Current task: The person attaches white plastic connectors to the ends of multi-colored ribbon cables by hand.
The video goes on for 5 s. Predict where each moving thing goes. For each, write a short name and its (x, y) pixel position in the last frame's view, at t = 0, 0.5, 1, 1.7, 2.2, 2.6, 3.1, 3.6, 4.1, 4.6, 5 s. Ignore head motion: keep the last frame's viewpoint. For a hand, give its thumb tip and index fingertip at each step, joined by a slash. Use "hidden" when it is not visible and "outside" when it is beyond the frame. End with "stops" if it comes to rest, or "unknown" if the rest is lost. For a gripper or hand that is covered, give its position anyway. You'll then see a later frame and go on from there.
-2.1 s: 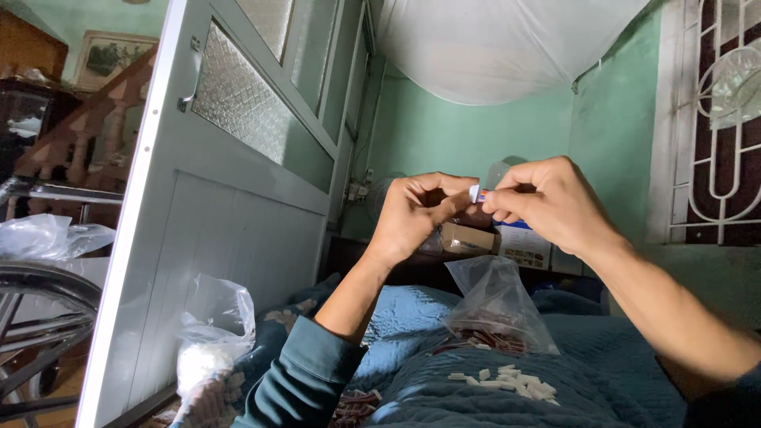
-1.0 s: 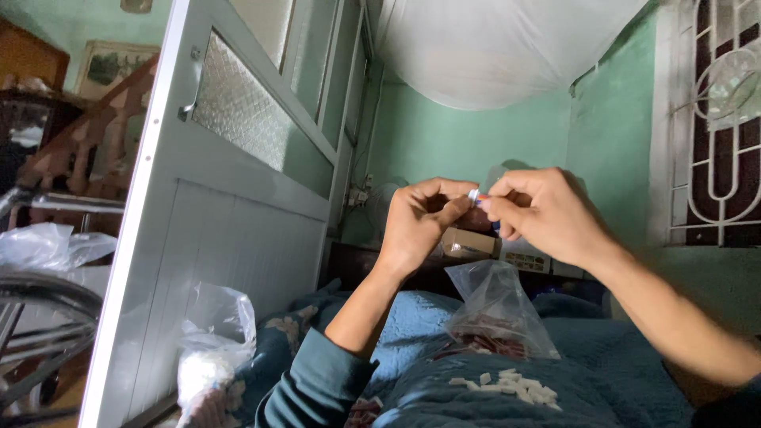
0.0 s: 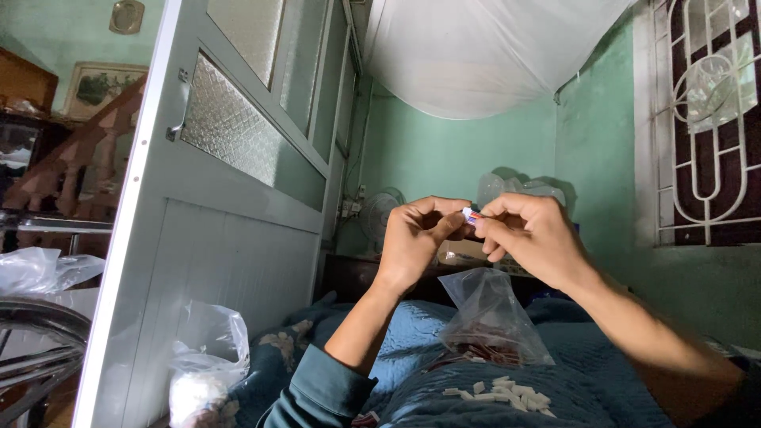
multi-colored ribbon cable: (474, 219) (477, 218) (475, 219) (470, 220) (474, 218) (474, 216) (469, 216) (471, 233) (473, 237) stops
white plastic connector: (467, 213) (470, 214) (471, 210) (466, 212) (467, 211) (467, 210) (467, 209) (442, 203) (452, 205) stops
multi-colored ribbon cable: hidden hidden hidden hidden hidden hidden hidden hidden hidden (503, 328) (513, 301)
left hand: (467, 216)/(470, 203) (471, 219)/(474, 204) (470, 215)/(473, 205) (462, 203)/(466, 218) (471, 210)/(472, 221) (468, 206)/(467, 221) (464, 203)/(463, 219) (459, 206)/(454, 195) (464, 219)/(464, 196) stops
right hand: (478, 228)/(476, 228) (477, 224)/(482, 224) (481, 218)/(481, 222) (472, 218)/(472, 221) (476, 215)/(472, 224) (469, 221)/(472, 230) (471, 221)/(469, 230) (498, 229)/(487, 246) (501, 344)/(505, 347) (495, 316)/(492, 313) (503, 283)/(501, 286)

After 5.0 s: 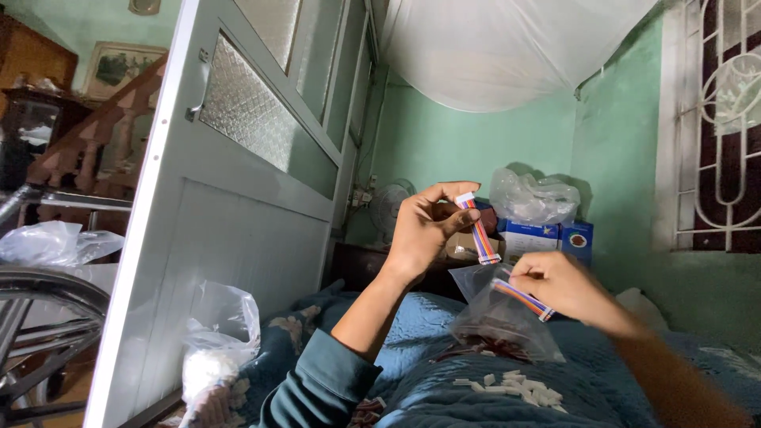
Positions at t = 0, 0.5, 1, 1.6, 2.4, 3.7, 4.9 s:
multi-colored ribbon cable: (522, 298) (497, 231) (474, 204) (490, 220) (512, 231) (493, 207) (500, 206)
left hand: (481, 213)/(475, 192) (373, 374)/(388, 374) (477, 235)/(479, 234) (492, 246)/(496, 251) (509, 197)/(505, 192) (515, 388)/(533, 394) (509, 334)/(520, 332)
right hand: (512, 280)/(510, 283) (505, 217)/(507, 225) (497, 187)/(486, 191) (476, 221)/(485, 219) (494, 214)/(503, 222) (501, 213)/(500, 217) (509, 213)/(508, 218)

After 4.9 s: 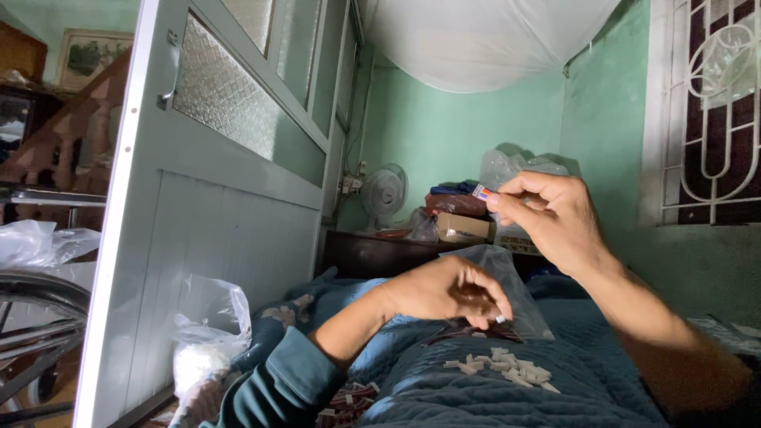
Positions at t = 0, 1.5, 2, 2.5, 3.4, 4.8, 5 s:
multi-colored ribbon cable: (485, 194) (482, 190) (482, 190) (475, 187) (472, 194) stops
white plastic connector: (501, 319) (468, 197) (462, 197) (460, 188) (461, 191) stops
left hand: (497, 321)/(508, 318) (467, 195)/(471, 187) (460, 190)/(464, 182) (463, 189)/(455, 181) (458, 191)/(463, 182) (461, 202)/(460, 187) (461, 204)/(459, 187)
right hand: (494, 200)/(494, 205) (484, 194)/(489, 197) (484, 195)/(489, 200) (480, 191)/(482, 197) (475, 198)/(475, 200) (479, 204)/(476, 213) (476, 201)/(475, 206)

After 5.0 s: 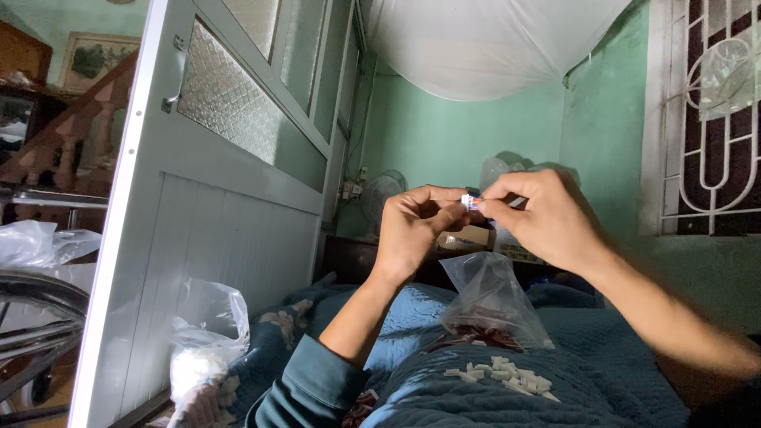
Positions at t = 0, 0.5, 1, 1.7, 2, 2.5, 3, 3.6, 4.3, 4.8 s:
multi-colored ribbon cable: (478, 204) (478, 207) (480, 207) (480, 200) (481, 198) (484, 192) (483, 193) (489, 200) (488, 218) (491, 221)
white plastic connector: (466, 202) (469, 205) (470, 206) (474, 196) (475, 193) (476, 188) (477, 189) (467, 178) (470, 181) (476, 183)
left hand: (468, 209)/(467, 193) (470, 210)/(470, 194) (470, 211)/(471, 196) (473, 187)/(476, 196) (475, 181)/(477, 195) (472, 179)/(472, 200) (475, 181)/(473, 201) (466, 171)/(464, 175) (489, 195)/(480, 174) (492, 197)/(485, 178)
right hand: (483, 207)/(482, 212) (482, 208)/(484, 220) (481, 212)/(478, 221) (483, 198)/(479, 201) (486, 190)/(481, 198) (480, 197)/(481, 201) (479, 202)/(480, 206) (500, 179)/(488, 199) (481, 338)/(493, 331) (502, 342)/(504, 343)

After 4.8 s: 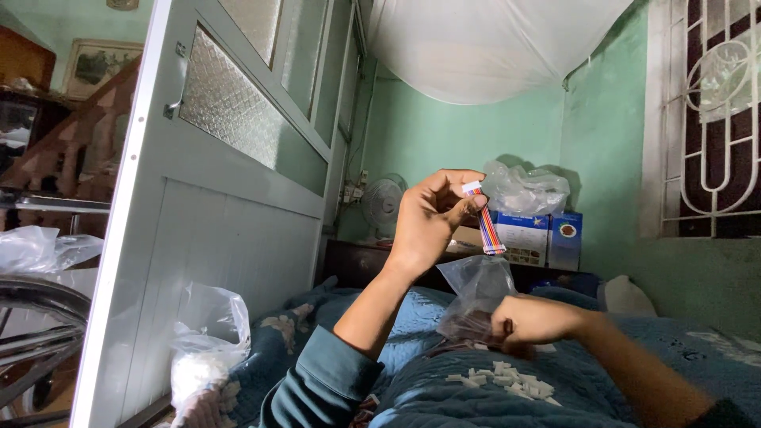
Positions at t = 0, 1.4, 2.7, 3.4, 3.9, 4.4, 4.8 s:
multi-colored ribbon cable: hidden (498, 237) (494, 216) (503, 243) (498, 193) (481, 205) (482, 208)
left hand: (489, 200)/(482, 182) (396, 340)/(397, 331) (495, 241)/(494, 238) (510, 207)/(501, 204) (510, 240)/(508, 229) (505, 391)/(516, 395) (517, 397)/(522, 395)
right hand: (501, 346)/(503, 346) (497, 238)/(499, 238) (485, 207)/(494, 209) (481, 216)/(493, 224) (491, 195)/(496, 202) (488, 211)/(487, 215) (488, 213)/(487, 218)

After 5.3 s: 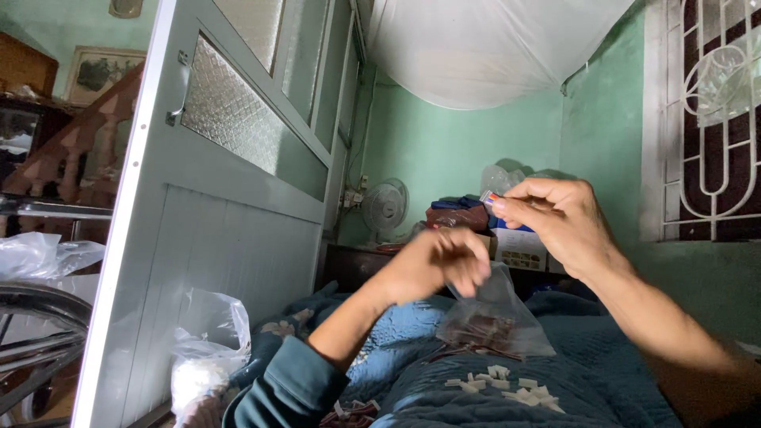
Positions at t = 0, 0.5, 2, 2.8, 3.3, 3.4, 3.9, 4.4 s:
left hand: (481, 270)/(493, 261) (467, 192)/(471, 186) (477, 208)/(480, 190) (479, 202)/(484, 186) (478, 199)/(483, 185) (478, 201)/(483, 185) (485, 202)/(488, 188) (482, 190)/(481, 196)
right hand: (497, 205)/(501, 209) (493, 200)/(494, 199) (487, 205)/(484, 212) (486, 197)/(488, 204) (489, 206)/(491, 216) (488, 207)/(492, 216) (488, 208)/(489, 214) (481, 201)/(481, 202)

